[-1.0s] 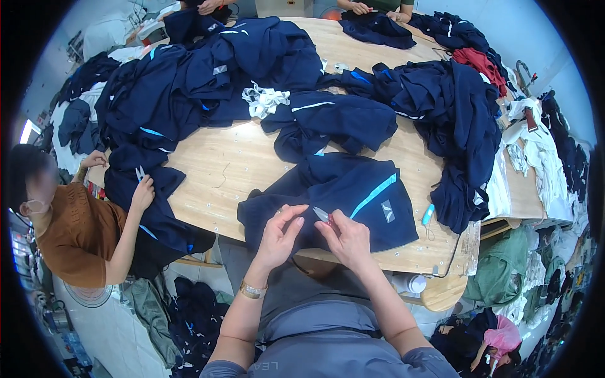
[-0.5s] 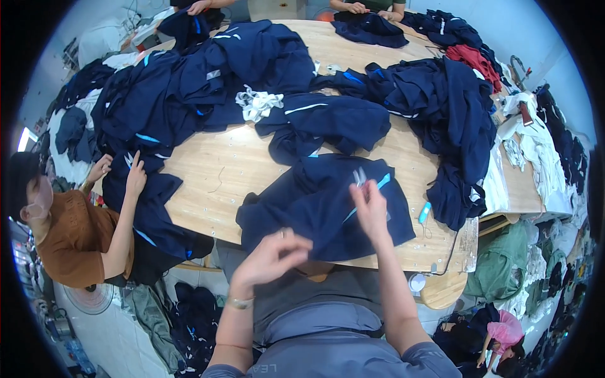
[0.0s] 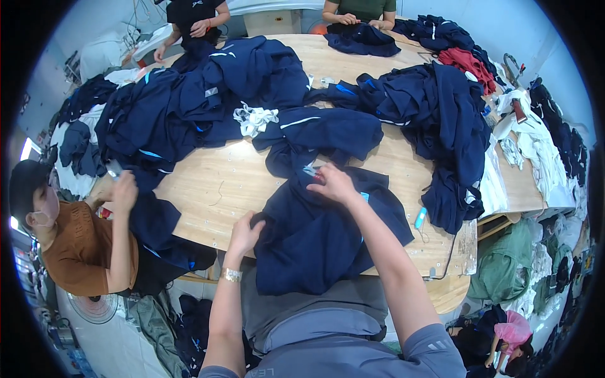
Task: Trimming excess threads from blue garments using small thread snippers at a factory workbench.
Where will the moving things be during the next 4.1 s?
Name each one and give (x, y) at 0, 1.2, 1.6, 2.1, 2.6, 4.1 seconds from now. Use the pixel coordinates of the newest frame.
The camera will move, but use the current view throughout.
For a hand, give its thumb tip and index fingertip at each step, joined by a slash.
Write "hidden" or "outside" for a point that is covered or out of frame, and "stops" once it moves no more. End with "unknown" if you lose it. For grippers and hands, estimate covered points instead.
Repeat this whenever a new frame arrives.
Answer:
navy shorts with light blue stripe: (326, 229) (330, 216) (318, 221) (319, 215) (319, 211) (310, 216)
small thread snips: (313, 172) (391, 234) (366, 237) (357, 243) (333, 236) (344, 221)
left hand: (261, 226)/(257, 216) (279, 232)/(285, 225) (264, 244)/(250, 235) (311, 237)/(310, 230) (306, 221)/(304, 208) (287, 230)/(285, 218)
right hand: (311, 188)/(320, 176) (381, 229)/(387, 230) (357, 235)/(363, 235) (343, 239)/(356, 249) (329, 240)/(343, 244) (338, 229)/(340, 238)

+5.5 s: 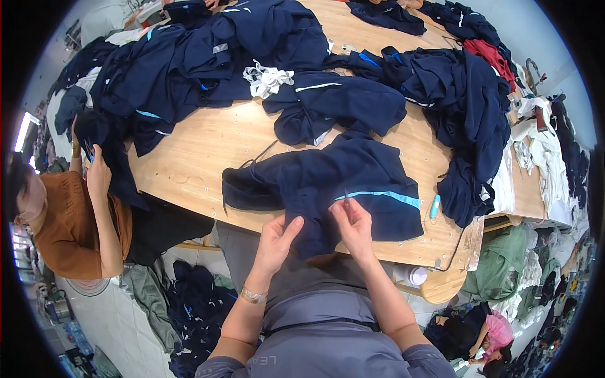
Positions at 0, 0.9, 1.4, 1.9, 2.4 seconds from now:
small thread snips: (347, 202) (334, 209) (326, 210) (323, 217) (331, 205)
right hand: (334, 205)/(333, 212) (326, 218)/(343, 219) (322, 215)/(333, 217) (318, 226)/(339, 225) (315, 217)/(317, 213)

